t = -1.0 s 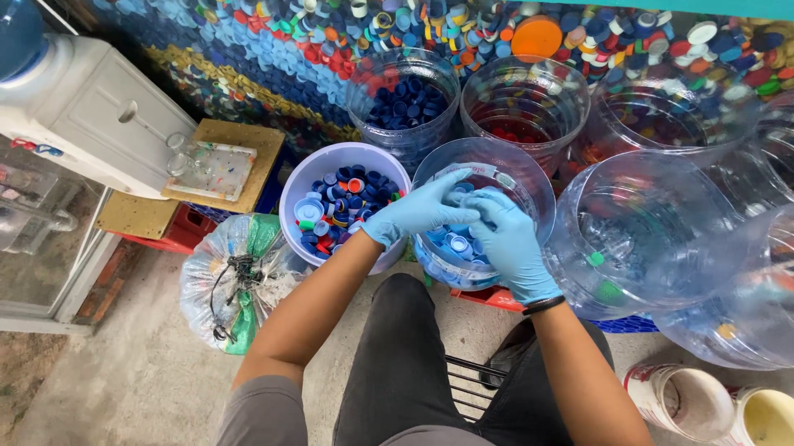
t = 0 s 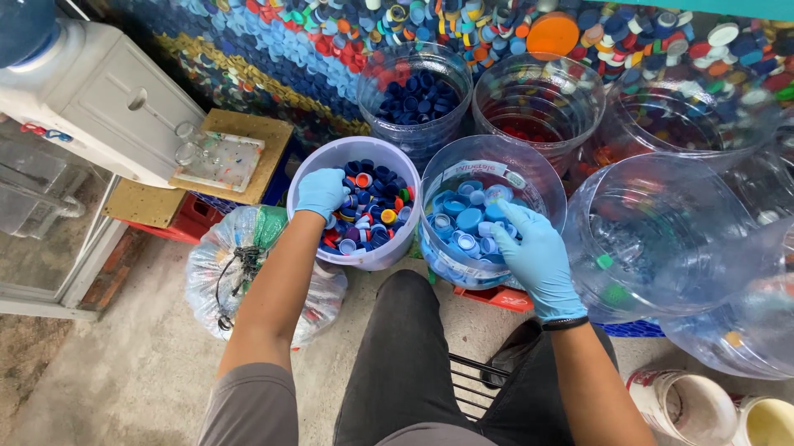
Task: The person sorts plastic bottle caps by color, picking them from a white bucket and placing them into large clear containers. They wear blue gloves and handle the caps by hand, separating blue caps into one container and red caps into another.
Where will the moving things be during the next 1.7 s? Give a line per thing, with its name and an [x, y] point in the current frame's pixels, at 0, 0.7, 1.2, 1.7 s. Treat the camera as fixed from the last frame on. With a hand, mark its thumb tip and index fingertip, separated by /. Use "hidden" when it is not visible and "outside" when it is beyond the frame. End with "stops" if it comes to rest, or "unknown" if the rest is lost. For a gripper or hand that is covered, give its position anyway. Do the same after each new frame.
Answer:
light blue bottle cap: hidden [376, 168] [484, 191] hidden
left hand: [345, 188]/[340, 184] [378, 173]/[387, 165] [486, 187]/[498, 170] [457, 171]/[450, 152]
right hand: [495, 225]/[499, 197] [470, 226]/[476, 190] [474, 210]/[484, 175] [488, 219]/[490, 186]

